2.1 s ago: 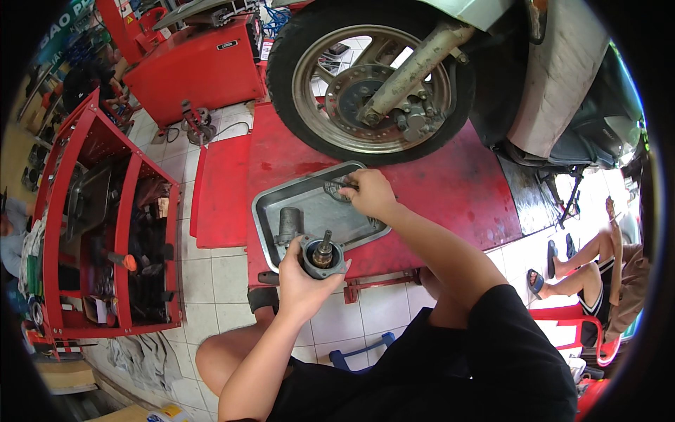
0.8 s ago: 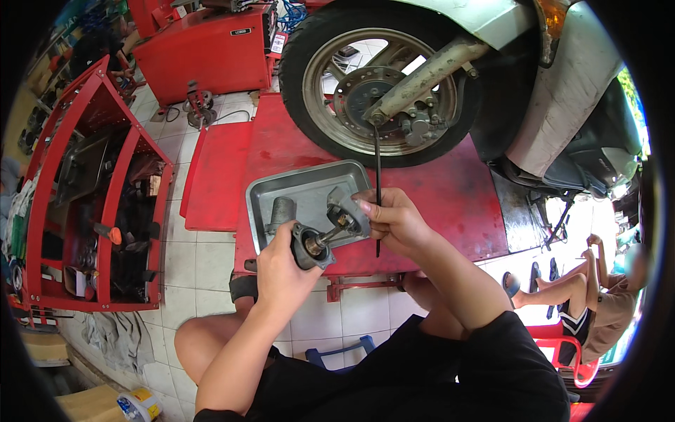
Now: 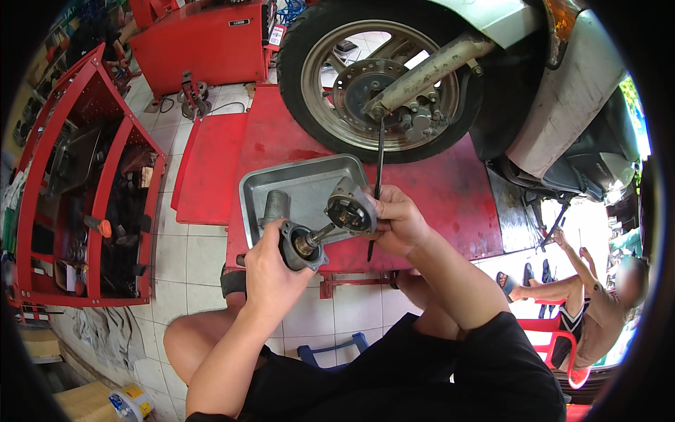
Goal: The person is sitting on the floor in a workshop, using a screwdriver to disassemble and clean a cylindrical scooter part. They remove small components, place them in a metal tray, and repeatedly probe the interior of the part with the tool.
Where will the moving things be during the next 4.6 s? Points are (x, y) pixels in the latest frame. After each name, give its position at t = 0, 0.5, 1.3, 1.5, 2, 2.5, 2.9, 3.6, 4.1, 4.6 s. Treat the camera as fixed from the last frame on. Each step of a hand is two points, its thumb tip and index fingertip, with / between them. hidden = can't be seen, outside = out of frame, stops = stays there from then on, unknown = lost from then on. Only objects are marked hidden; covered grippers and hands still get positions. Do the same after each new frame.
cylindrical starter motor body with shaft: (301, 246) (299, 249) (299, 250) (297, 253) (295, 255) (292, 256) (290, 251) (295, 259) (291, 255) (292, 251)
gray metal motor end cap: (351, 209) (326, 232) (318, 240) (314, 244) (311, 250) (309, 253) (305, 248) (312, 255) (308, 252) (310, 247)
long black screwdriver: (378, 190) (362, 225) (340, 221) (335, 224) (328, 228) (328, 227) (329, 220) (321, 225) (318, 228) (327, 223)
left hand: (314, 254)/(290, 225) (313, 259)/(290, 230) (314, 260)/(292, 225) (312, 264)/(290, 227) (305, 269)/(291, 231) (308, 271)/(291, 233) (309, 264)/(291, 229) (305, 274)/(294, 241) (311, 268)/(293, 235) (302, 260)/(296, 224)
right hand: (367, 198)/(352, 200) (343, 239)/(342, 218) (332, 242)/(339, 228) (327, 246)/(335, 232) (323, 252)/(334, 245) (320, 255)/(329, 250) (315, 251)/(331, 249) (320, 284)/(320, 243) (318, 277)/(316, 237) (318, 275)/(320, 233)

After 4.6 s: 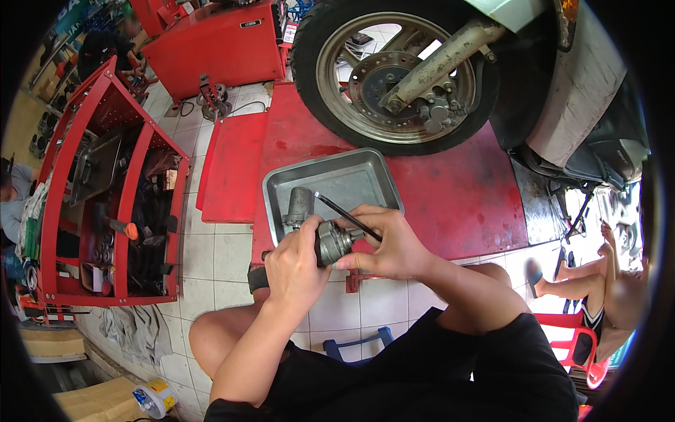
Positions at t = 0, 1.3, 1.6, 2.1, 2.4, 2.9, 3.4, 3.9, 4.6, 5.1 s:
cylindrical starter motor body with shaft: (315, 246) (278, 233) (266, 219) (266, 218) (286, 221) (339, 255) (338, 264) (337, 265) (340, 268) (341, 271)
gray metal motor end cap: (333, 242) (268, 204) (241, 201) (242, 198) (263, 197) (330, 224) (331, 235) (335, 234) (336, 237) (336, 242)
long black screwdriver: (349, 217) (397, 196) (381, 197) (380, 202) (362, 190) (380, 170) (354, 225) (341, 237) (342, 224) (348, 229)
left hand: (326, 255)/(318, 220) (258, 197)/(276, 201) (254, 195)/(249, 187) (218, 192)/(259, 183) (234, 193)/(280, 185) (309, 223)/(336, 202) (308, 229)/(335, 205) (316, 240)/(330, 207) (311, 232)/(345, 223) (307, 232)/(349, 228)
right hand: (340, 269)/(343, 227) (393, 208)/(394, 199) (382, 206)/(377, 201) (379, 209)/(376, 207) (372, 205)/(374, 198) (361, 216)/(352, 203) (358, 243)/(354, 222) (360, 245)/(356, 230) (354, 250)/(355, 227) (353, 253)/(356, 230)

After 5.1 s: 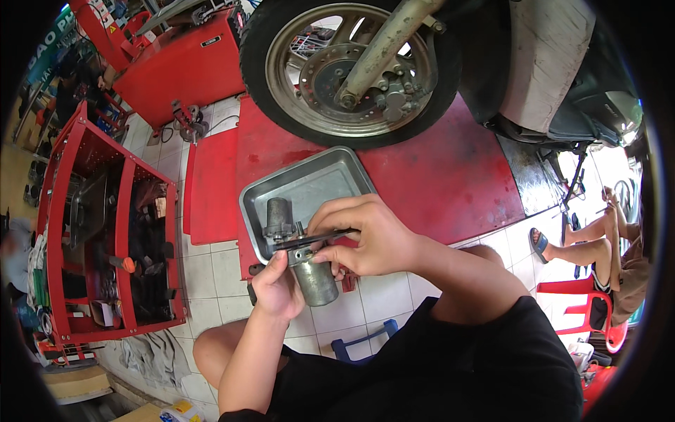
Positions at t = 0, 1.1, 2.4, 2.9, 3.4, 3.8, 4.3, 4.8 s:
cylindrical starter motor body with shaft: (315, 281) (313, 278) (322, 279) (321, 279) (321, 279) (318, 281) (287, 265) (249, 256)
gray metal motor end cap: (304, 253) (304, 249) (316, 249) (315, 251) (314, 250) (310, 252) (270, 235) (227, 233)
long black screwdriver: (312, 239) (376, 191) (356, 207) (371, 197) (379, 196) (385, 203) (361, 175) (337, 215)
left hand: (274, 248)/(319, 236) (279, 241)/(316, 235) (292, 239)/(325, 239) (294, 239)/(327, 242) (292, 240)/(326, 240) (289, 240)/(323, 239) (246, 230)/(286, 225) (203, 231)/(241, 219)
right hand: (321, 263)/(321, 239) (361, 212)/(345, 206) (335, 243)/(337, 224) (351, 219)/(349, 208) (353, 217)/(345, 209) (354, 228)/(343, 228) (356, 185)/(356, 181) (334, 232)/(339, 222)

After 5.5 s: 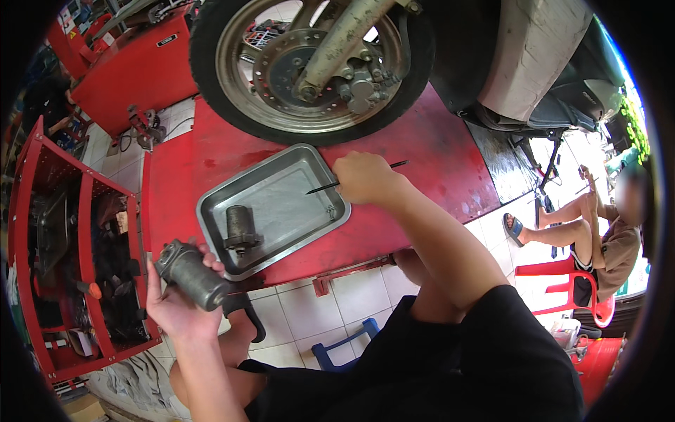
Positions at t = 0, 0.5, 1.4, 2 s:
cylindrical starter motor body with shaft: (201, 283) (221, 280) (254, 284) (285, 286)
gray metal motor end cap: (176, 258) (198, 255) (236, 254) (268, 259)
long black screwdriver: (356, 178) (337, 208) (289, 167) (258, 252)
left hand: (147, 259)/(187, 239) (168, 254)/(212, 234) (207, 255)/(245, 240) (254, 254)/(272, 238)
right hand: (345, 186)/(345, 178) (341, 214)/(337, 213) (295, 202)/(297, 193) (282, 266)/(274, 245)

